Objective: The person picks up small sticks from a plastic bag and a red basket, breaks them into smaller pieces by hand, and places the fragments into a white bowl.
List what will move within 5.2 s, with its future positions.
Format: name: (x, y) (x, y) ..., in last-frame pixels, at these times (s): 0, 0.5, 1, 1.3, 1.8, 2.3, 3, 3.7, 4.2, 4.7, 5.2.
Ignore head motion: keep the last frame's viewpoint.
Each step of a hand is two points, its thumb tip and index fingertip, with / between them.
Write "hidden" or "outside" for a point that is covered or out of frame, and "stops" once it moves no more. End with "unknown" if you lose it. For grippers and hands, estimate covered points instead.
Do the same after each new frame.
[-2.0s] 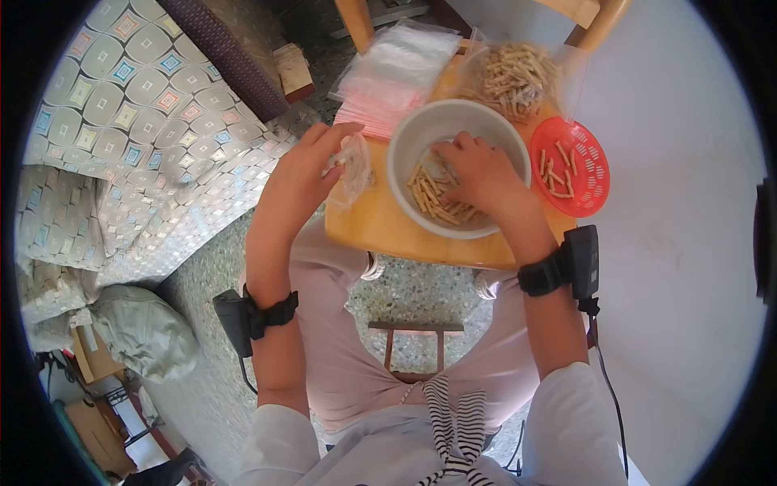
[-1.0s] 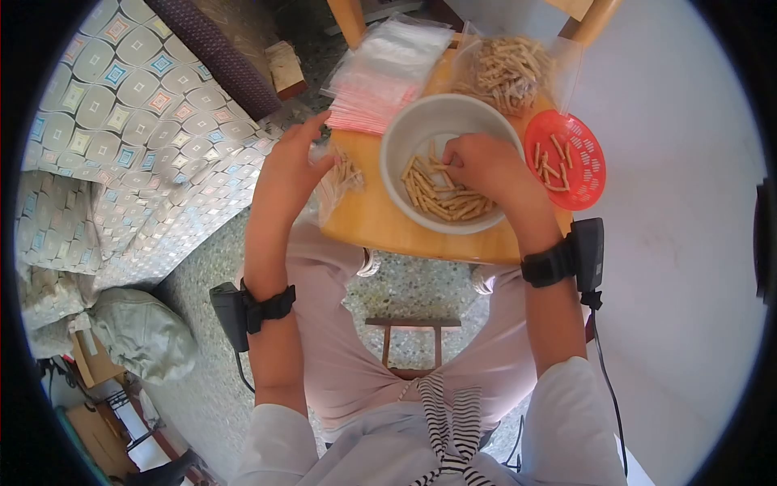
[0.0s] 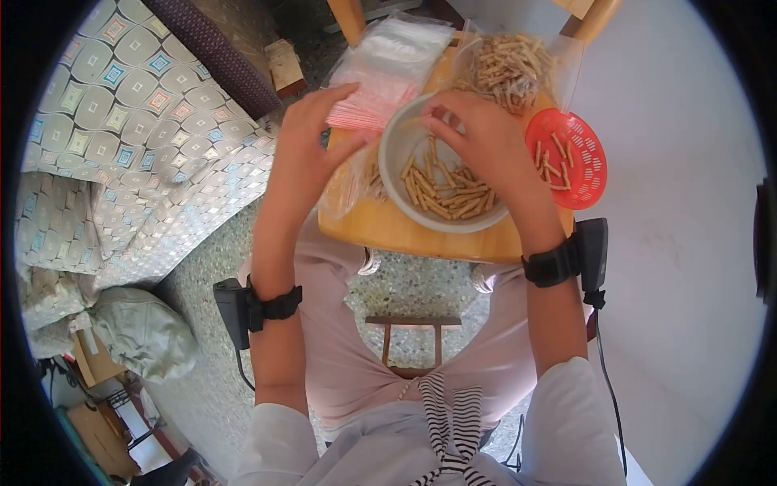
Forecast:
small tan stick: (431, 117) (381, 135) (407, 136) (400, 126) (393, 119) (327, 139) hidden hidden hidden hidden hidden
small tan stick: hidden hidden hidden hidden hidden hidden hidden (448, 145) (412, 127) (400, 123) (405, 107)
left hand: (362, 128)/(349, 86) (386, 145)/(384, 125) (401, 149)/(401, 133) (399, 139)/(400, 125) (393, 130)/(388, 116) (321, 148)/(315, 136) (333, 180)/(343, 163) (336, 155)/(352, 127) (384, 145)/(381, 120) (397, 135)/(393, 117) (390, 127)/(391, 104)
right hand: (428, 126)/(433, 119) (393, 144)/(387, 131) (408, 145)/(407, 125) (408, 140)/(411, 123) (404, 132)/(406, 118) (406, 160)/(405, 137) (448, 197)/(444, 165) (455, 154)/(448, 143) (417, 135)/(415, 118) (412, 128)/(414, 112) (426, 116)/(426, 98)

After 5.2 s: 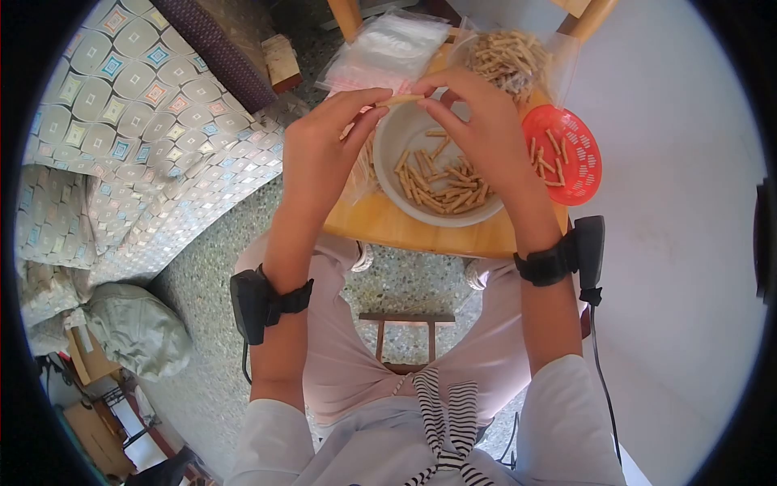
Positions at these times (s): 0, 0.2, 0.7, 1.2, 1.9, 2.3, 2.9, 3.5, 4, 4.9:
small tan stick: (399, 100) (390, 97) (322, 138) hidden hidden hidden hidden hidden hidden hidden
left hand: (384, 119)/(386, 96) (370, 110)/(372, 88) (310, 139)/(299, 130) (338, 173)/(347, 154) (384, 138)/(380, 111) (379, 119)/(377, 99) (388, 117)/(389, 98) (382, 117)/(380, 100) (318, 169)/(316, 155) (393, 133)/(389, 113)
right hand: (420, 109)/(421, 91) (417, 109)/(416, 91) (432, 145)/(428, 123) (439, 161)/(442, 143) (406, 122)/(409, 103) (409, 115)/(409, 97) (407, 117)/(401, 95) (413, 113)/(409, 94) (448, 134)/(435, 115) (404, 136)/(405, 114)

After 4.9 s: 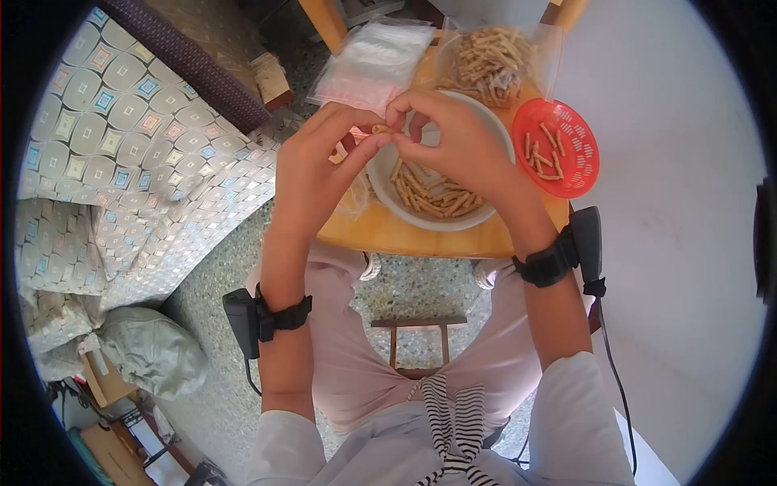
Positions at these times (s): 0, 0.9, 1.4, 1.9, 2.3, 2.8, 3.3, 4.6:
small clear zip bag with sticks: (356, 192) (356, 192) (356, 192) (356, 192) (347, 176) (340, 181) stops
small tan stick: (384, 129) (395, 107) (376, 125) (382, 107) hidden hidden hidden hidden
small tan stick: hidden hidden hidden hidden hidden hidden (390, 120) (400, 107)
left hand: (382, 144)/(376, 125) (385, 126)/(378, 110) (379, 132)/(375, 115) (371, 123)/(368, 107) (331, 167)/(325, 158) (311, 174)/(307, 165) (329, 145)/(327, 125) (383, 122)/(377, 106)
right hand: (393, 146)/(392, 123) (402, 115)/(406, 84) (387, 137)/(382, 123) (412, 113)/(409, 96) (414, 155)/(414, 131) (425, 158)/(426, 150) (395, 129)/(396, 118) (408, 118)/(411, 102)

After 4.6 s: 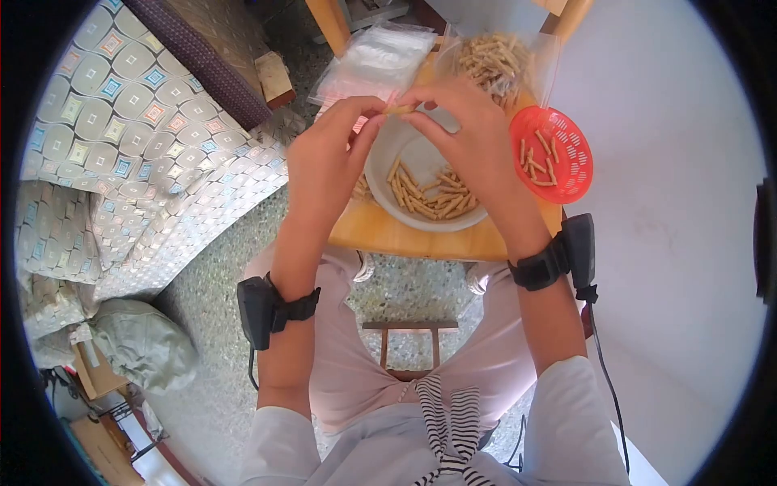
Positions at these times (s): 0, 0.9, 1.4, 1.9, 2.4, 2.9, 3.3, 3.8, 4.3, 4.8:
small clear zip bag with sticks: (359, 186) (359, 186) (337, 177) (343, 182) (352, 172) stops
small tan stick: (398, 109) (383, 127) hidden hidden hidden hidden hidden hidden hidden hidden
left hand: (381, 124)/(377, 108) (373, 131)/(368, 115) (315, 184)/(311, 172) (338, 188)/(346, 171) (344, 133)/(337, 111) (391, 135)/(391, 112) (378, 120)/(373, 105) (377, 118)/(372, 104) (380, 127)/(381, 109) (371, 110)/(364, 103)
right hand: (406, 120)/(410, 104) (394, 144)/(395, 127) (405, 182)/(407, 164) (417, 177)/(416, 168) (419, 139)/(417, 134) (393, 122)/(391, 110) (397, 125)/(397, 113) (405, 115)/(409, 100) (383, 137)/(382, 119) (401, 147)/(398, 134)

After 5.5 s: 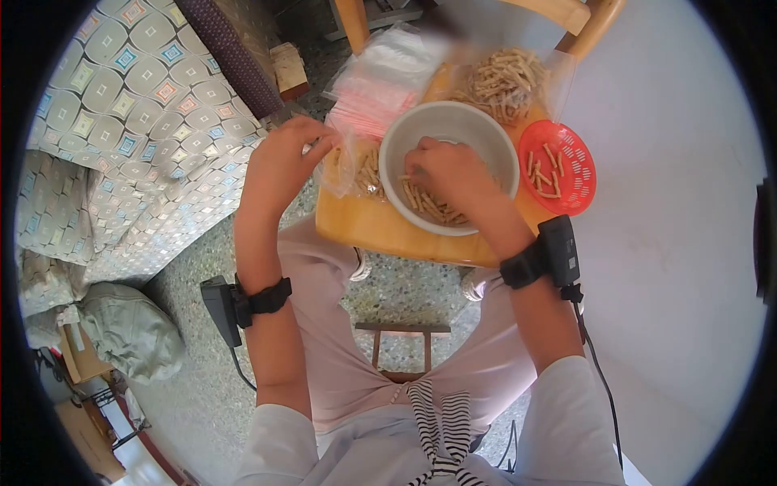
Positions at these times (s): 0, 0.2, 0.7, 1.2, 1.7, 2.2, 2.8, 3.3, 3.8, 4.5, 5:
small clear zip bag with sticks: (353, 169) (384, 180) (384, 180) (384, 180) (384, 180) (384, 180) (384, 180) (352, 163) (356, 166) (365, 165) (371, 167)
small tan stick: hidden hidden (415, 131) (429, 100) (411, 104) (423, 120) (399, 119) (307, 130) hidden hidden hidden
left hand: (336, 151)/(331, 146) (327, 109)/(320, 101) (414, 141)/(412, 127) (409, 113)/(406, 102) (396, 118)/(399, 95) (422, 129)/(421, 114) (395, 132)/(393, 120) (309, 143)/(303, 134) (334, 164)/(333, 146) (352, 156)/(342, 133) (353, 136)/(349, 125)
right hand: (417, 178)/(415, 170) (406, 155)/(411, 145) (409, 141)/(414, 124) (440, 111)/(441, 94) (425, 119)/(427, 104) (413, 135)/(417, 125) (408, 136)/(410, 122) (419, 192)/(408, 176) (430, 192)/(420, 180) (445, 197)/(448, 167) (446, 193)/(443, 166)

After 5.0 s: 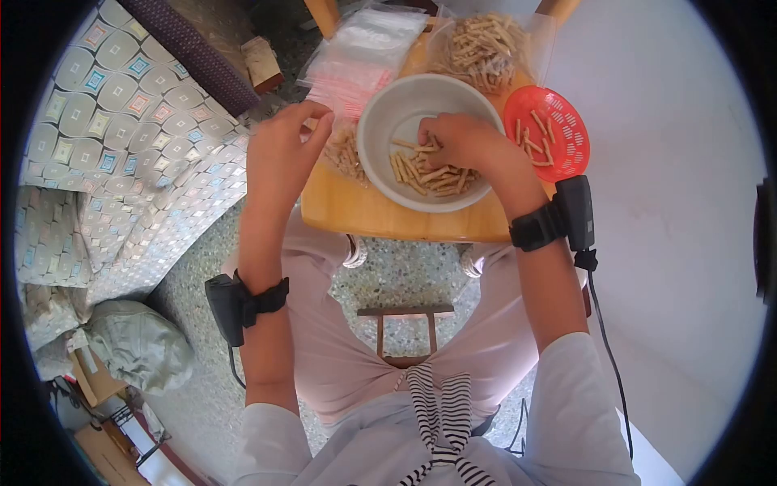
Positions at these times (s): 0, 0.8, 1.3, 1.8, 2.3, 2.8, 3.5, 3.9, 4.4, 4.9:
small clear zip bag with sticks: (344, 149) (360, 173) (360, 173) (360, 173) (360, 173) (360, 173) (360, 173) (360, 173) (331, 147) (333, 149)
small tan stick: (426, 148) (398, 95) (395, 100) (401, 99) (395, 89) (386, 91) (383, 95) (294, 112) hidden hidden
left hand: (327, 121)/(323, 110) (376, 126)/(371, 91) (388, 112)/(389, 97) (396, 113)/(397, 98) (382, 105)/(378, 80) (376, 104)/(371, 88) (370, 97)/(367, 84) (284, 109)/(281, 101) (307, 114)/(302, 109) (310, 129)/(307, 118)
right hand: (432, 170)/(428, 142) (402, 106)/(396, 91) (399, 108)/(396, 92) (398, 104)/(399, 90) (411, 96)/(408, 83) (406, 100)/(406, 85) (399, 107)/(399, 96) (415, 127)/(406, 106) (418, 142)/(418, 129) (418, 135)/(408, 116)

